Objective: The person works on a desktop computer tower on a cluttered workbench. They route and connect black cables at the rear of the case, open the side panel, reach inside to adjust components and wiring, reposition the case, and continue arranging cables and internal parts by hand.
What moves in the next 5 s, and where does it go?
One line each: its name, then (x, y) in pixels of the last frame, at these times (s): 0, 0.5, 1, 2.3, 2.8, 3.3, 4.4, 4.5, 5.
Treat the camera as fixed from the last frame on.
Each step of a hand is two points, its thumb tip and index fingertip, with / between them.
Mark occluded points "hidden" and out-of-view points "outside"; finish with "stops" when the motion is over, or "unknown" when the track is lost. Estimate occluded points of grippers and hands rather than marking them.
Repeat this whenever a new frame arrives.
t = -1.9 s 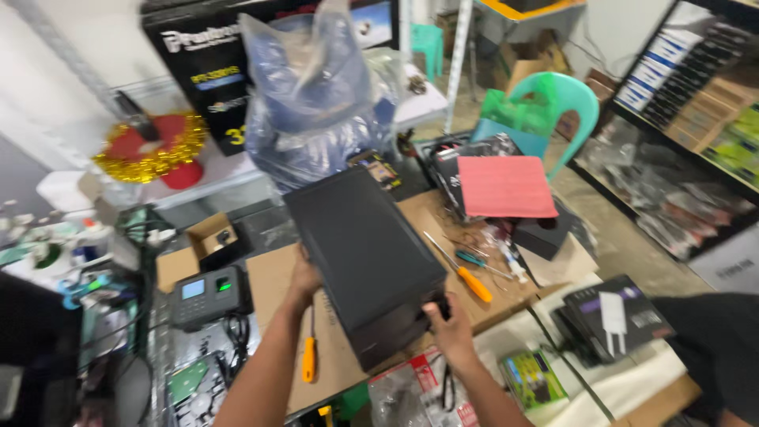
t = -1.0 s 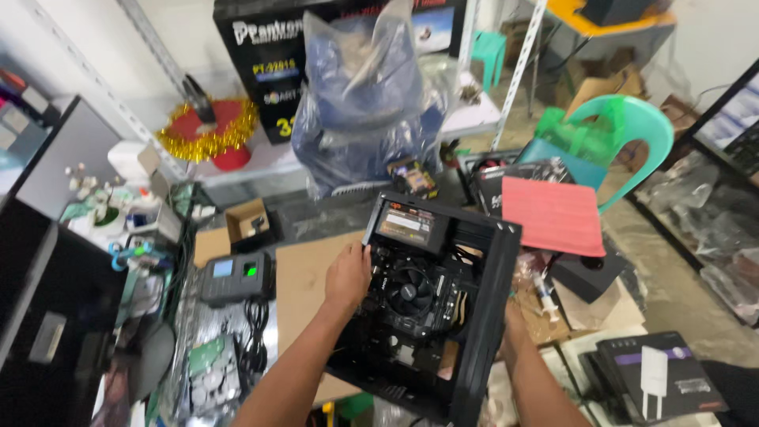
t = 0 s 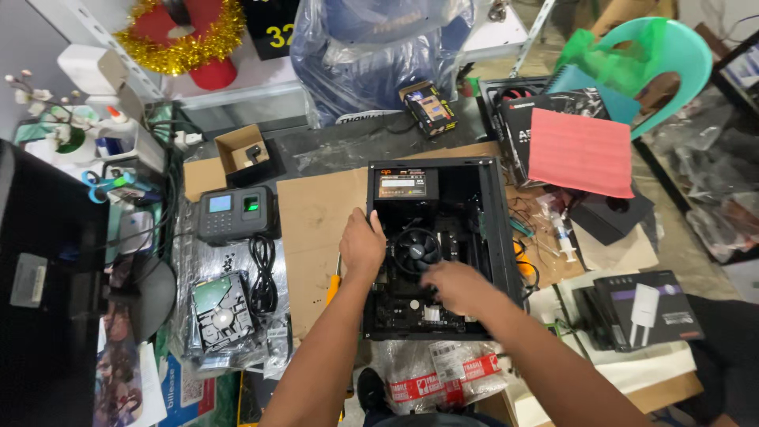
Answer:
black computer tower case: (439, 249) (429, 274) (429, 286) (446, 306) (447, 311) (444, 317) (442, 326) (442, 326) (444, 332)
bundle of black power cables: hidden (441, 254) (448, 285) (464, 305) (468, 310) (465, 314) (464, 326) (464, 327) (467, 334)
left hand: (374, 212)/(364, 220) (369, 239)/(359, 240) (374, 246)/(363, 248) (392, 268)/(381, 267) (394, 272)/(381, 266) (394, 279)/(380, 272) (394, 291)/(384, 288) (393, 291)/(383, 290) (395, 296)/(385, 295)
right hand: (436, 294)/(426, 287) (436, 254)/(450, 245) (459, 304)/(438, 287) (457, 318)/(460, 290) (468, 330)/(468, 306) (478, 338)/(462, 313) (475, 349)/(463, 329) (471, 346)/(462, 330) (474, 364)/(467, 339)

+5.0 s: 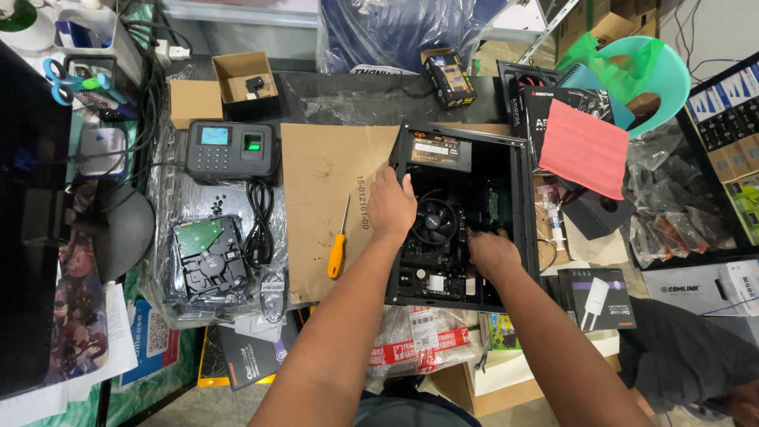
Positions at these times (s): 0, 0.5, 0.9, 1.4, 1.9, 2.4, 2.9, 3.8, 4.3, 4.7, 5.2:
black computer tower case: (459, 218) (467, 222) (473, 222) (475, 227) (470, 250) (461, 261) (450, 272) (463, 288) (492, 297) (467, 315) (419, 281)
bundle of black power cables: (470, 234) (474, 237) (478, 238) (480, 240) (475, 255) (473, 262) (462, 271) hidden hidden hidden (490, 363)
left hand: (408, 176)/(393, 177) (416, 181)/(400, 180) (422, 184)/(408, 181) (423, 187)/(409, 183) (419, 207)/(405, 202) (415, 216)/(403, 214) (404, 230)/(390, 228) (415, 259)/(402, 256) (435, 273)/(424, 261) (407, 301)/(415, 274) (366, 232)/(371, 205)
right hand: (476, 262)/(469, 238) (473, 263)/(469, 243) (482, 266)/(476, 256) (477, 271)/(471, 255) (473, 281)/(473, 273) (473, 277)/(466, 276) (462, 280)/(456, 279) (518, 287)/(538, 278) (546, 314)/(580, 301) (473, 371)/(519, 372) (363, 401)/(397, 384)

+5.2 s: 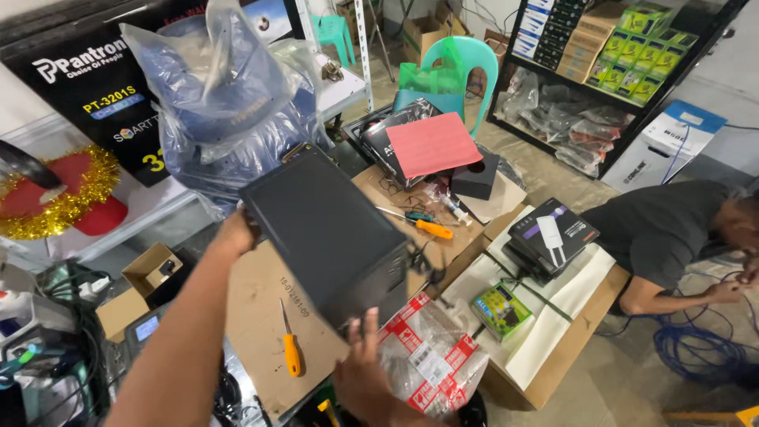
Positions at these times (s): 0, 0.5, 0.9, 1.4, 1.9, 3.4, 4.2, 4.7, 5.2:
black computer tower case: (330, 237) (349, 230) (379, 230) (389, 229) (396, 231) stops
bundle of black power cables: (422, 261) (425, 259) (459, 258) (468, 240) (467, 240) (481, 258) (473, 233) (464, 234) (498, 249)
left hand: (259, 223)/(256, 205) (356, 192)/(332, 176) (412, 207)/(380, 192) (416, 208)/(390, 193) (419, 207)/(396, 193) (465, 277)/(459, 282) (474, 266)/(437, 248) (478, 292)/(474, 305) (515, 281)/(493, 270)
right hand: (339, 359)/(355, 325) (444, 261)/(444, 255) (442, 273)/(427, 233) (467, 245)/(458, 236) (494, 239)/(496, 252) (463, 287)/(441, 262) (475, 239)/(478, 248) (470, 226)/(470, 226) (475, 235)/(467, 245)

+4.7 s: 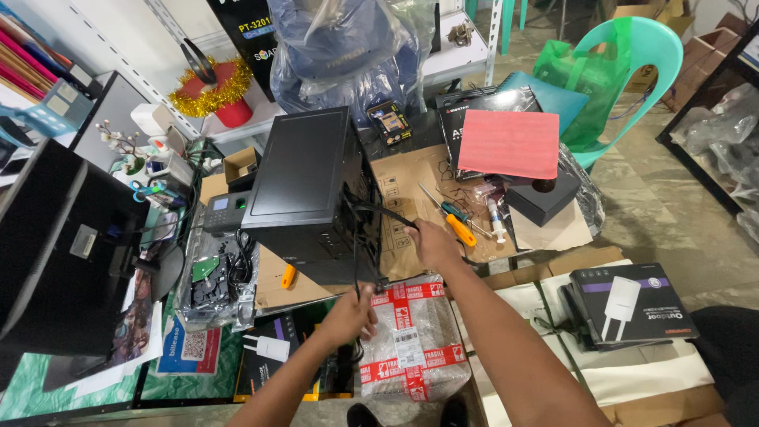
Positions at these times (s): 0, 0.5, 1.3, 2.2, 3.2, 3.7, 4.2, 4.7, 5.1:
bundle of black power cables: (370, 225) (375, 251) (379, 254) (369, 275) (377, 273) (371, 250) (373, 242) (370, 241) (366, 238)
left hand: (371, 287)/(373, 300) (373, 288)/(372, 270) (382, 244)/(385, 248) (369, 259)/(369, 268) (389, 265)/(392, 262) (355, 282)/(347, 286) (362, 294)/(361, 292) (361, 307)/(356, 301) (280, 279)/(292, 273)
right hand: (405, 226)/(415, 227) (405, 236)/(404, 244) (380, 239)/(378, 239) (418, 242)/(420, 244) (387, 294)/(395, 291) (447, 289)/(453, 291) (387, 232)/(389, 226) (374, 233)/(375, 228) (365, 209)/(359, 215)

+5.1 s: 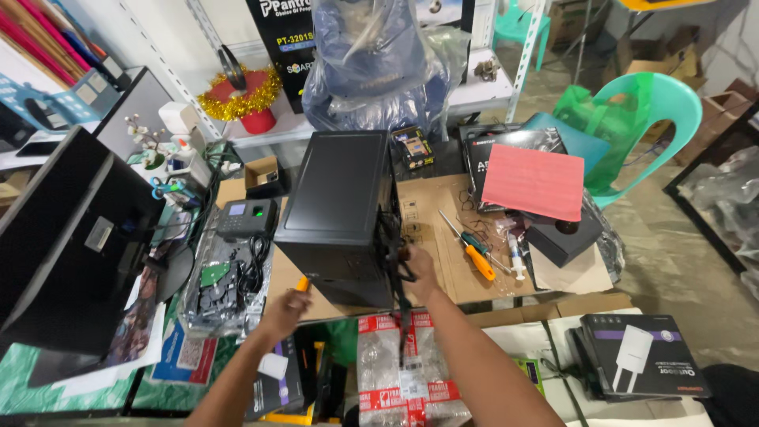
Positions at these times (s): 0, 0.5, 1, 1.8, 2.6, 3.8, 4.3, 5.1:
black computer tower case: (340, 216) (334, 216) (344, 216) (338, 218) (331, 230) (350, 233) (369, 245) (370, 280)
bundle of black power cables: (395, 263) (379, 258) (381, 259) (379, 261) (382, 292) (328, 333) hidden hidden
left hand: (308, 296)/(319, 291) (294, 247)/(310, 233) unknown
right hand: (399, 236)/(392, 241) (374, 239)/(362, 238) (368, 241)/(362, 243) (371, 251)/(362, 247) (379, 287)/(380, 294) (379, 279)/(383, 287) (424, 240)/(427, 264) (397, 248)/(395, 263)

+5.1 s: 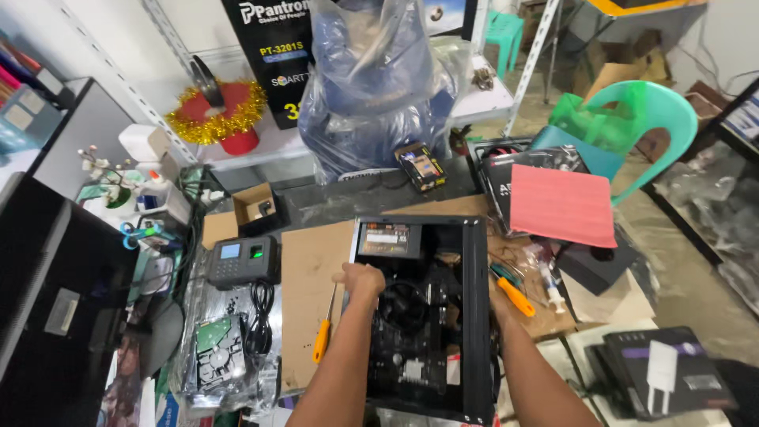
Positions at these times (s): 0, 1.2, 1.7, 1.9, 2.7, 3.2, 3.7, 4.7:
black computer tower case: (421, 314) (389, 316) (381, 321) (378, 323) (363, 326) (362, 330) (380, 330) (356, 322)
bundle of black power cables: hidden (380, 270) (353, 285) (354, 287) (343, 298) (347, 300) (357, 298) hidden
left hand: (370, 267)/(351, 270) (331, 285)/(322, 276) (325, 335)/(325, 327) (322, 338)/(323, 331) (314, 340)/(313, 334) (308, 343)/(309, 339) (320, 343)/(320, 350) (305, 338)/(304, 336)
right hand: (461, 280)/(453, 295) (382, 276)/(383, 263) (357, 288)/(358, 278) (360, 290)/(364, 282) (346, 295)/(348, 291) (351, 298)/(351, 294) (361, 296)/(359, 294) (350, 295)/(352, 299)

